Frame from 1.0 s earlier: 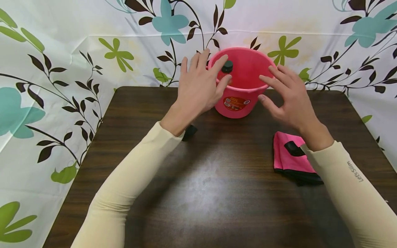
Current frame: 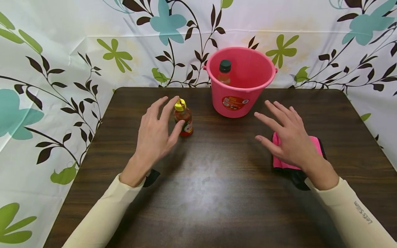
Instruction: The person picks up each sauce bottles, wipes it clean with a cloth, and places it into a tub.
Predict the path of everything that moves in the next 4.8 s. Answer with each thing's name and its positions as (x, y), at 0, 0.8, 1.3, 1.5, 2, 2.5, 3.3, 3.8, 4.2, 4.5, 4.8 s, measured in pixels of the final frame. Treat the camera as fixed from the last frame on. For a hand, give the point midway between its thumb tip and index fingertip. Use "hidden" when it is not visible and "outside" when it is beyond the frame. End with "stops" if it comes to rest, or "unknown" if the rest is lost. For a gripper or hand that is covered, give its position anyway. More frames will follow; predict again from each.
red sauce bottle with yellow cap: (184, 119) (184, 119) (187, 122) (192, 124) (216, 132) (234, 136) stops
pink cloth with black trim: (298, 154) (298, 154) (298, 154) (298, 154) (298, 154) (298, 154) (297, 150) (296, 149) (296, 149) (295, 146) (295, 144)
left hand: (174, 110) (174, 107) (178, 109) (184, 111) (212, 121) (229, 127) stops
right hand: (250, 127) (218, 140) (222, 138) (231, 136) (253, 139) (264, 142) (271, 148) (269, 150) (270, 150) (274, 147) (277, 142)

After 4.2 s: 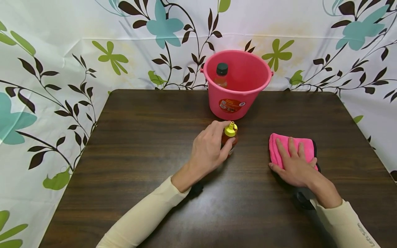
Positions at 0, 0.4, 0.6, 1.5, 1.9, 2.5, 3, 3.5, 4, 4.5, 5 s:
pink cloth with black trim: (293, 152) (293, 150) (293, 147) (272, 139) (249, 137) (237, 134) (236, 134) (236, 135) (236, 136) (238, 137) (237, 145)
right hand: (267, 152) (270, 150) (274, 144) (278, 125) (250, 123) (230, 122) (228, 121) (228, 122) (229, 123) (231, 124) (231, 130)

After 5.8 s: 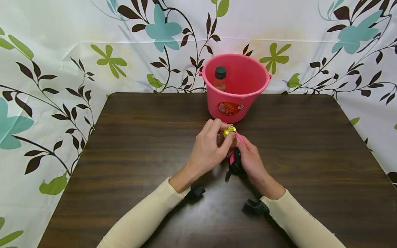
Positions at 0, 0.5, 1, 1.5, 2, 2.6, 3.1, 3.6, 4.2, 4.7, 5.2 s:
pink cloth with black trim: (235, 153) (237, 145) (238, 134) (242, 128) (244, 133) (238, 134) (235, 131) (236, 133) (234, 144) (234, 147) (237, 138)
left hand: (224, 132) (225, 133) (225, 133) (224, 134) (225, 133) (225, 131) (223, 130) (224, 129) (224, 127) (228, 124) (228, 125)
right hand: (228, 136) (230, 130) (231, 122) (241, 115) (241, 120) (233, 122) (226, 118) (228, 121) (228, 130) (227, 132) (232, 124)

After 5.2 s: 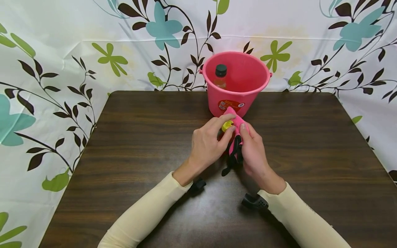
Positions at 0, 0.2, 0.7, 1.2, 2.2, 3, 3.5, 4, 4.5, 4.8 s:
pink cloth with black trim: (237, 136) (238, 129) (242, 124) (241, 126) (234, 132) (233, 144) (234, 142) (235, 126) (239, 119) (239, 123)
right hand: (232, 122) (235, 118) (242, 113) (240, 115) (226, 120) (225, 129) (227, 125) (229, 112) (237, 107) (236, 111)

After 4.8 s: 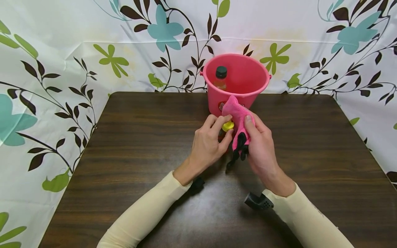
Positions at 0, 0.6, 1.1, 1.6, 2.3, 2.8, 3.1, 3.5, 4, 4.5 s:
pink cloth with black trim: (239, 124) (234, 124) (234, 123) (234, 124) (236, 131) (235, 142) (235, 144) (236, 140) (236, 131) (240, 125)
right hand: (236, 112) (227, 112) (226, 113) (227, 115) (227, 120) (226, 127) (225, 128) (227, 124) (229, 118) (235, 112)

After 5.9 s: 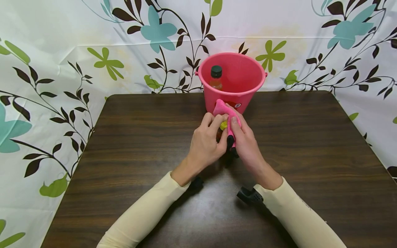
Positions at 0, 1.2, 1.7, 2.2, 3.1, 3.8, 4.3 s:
pink cloth with black trim: (230, 123) (232, 142) (233, 145) (235, 132) (238, 124) (229, 123) (228, 124)
right hand: (223, 111) (224, 126) (223, 127) (225, 116) (235, 108) (223, 109) (220, 112)

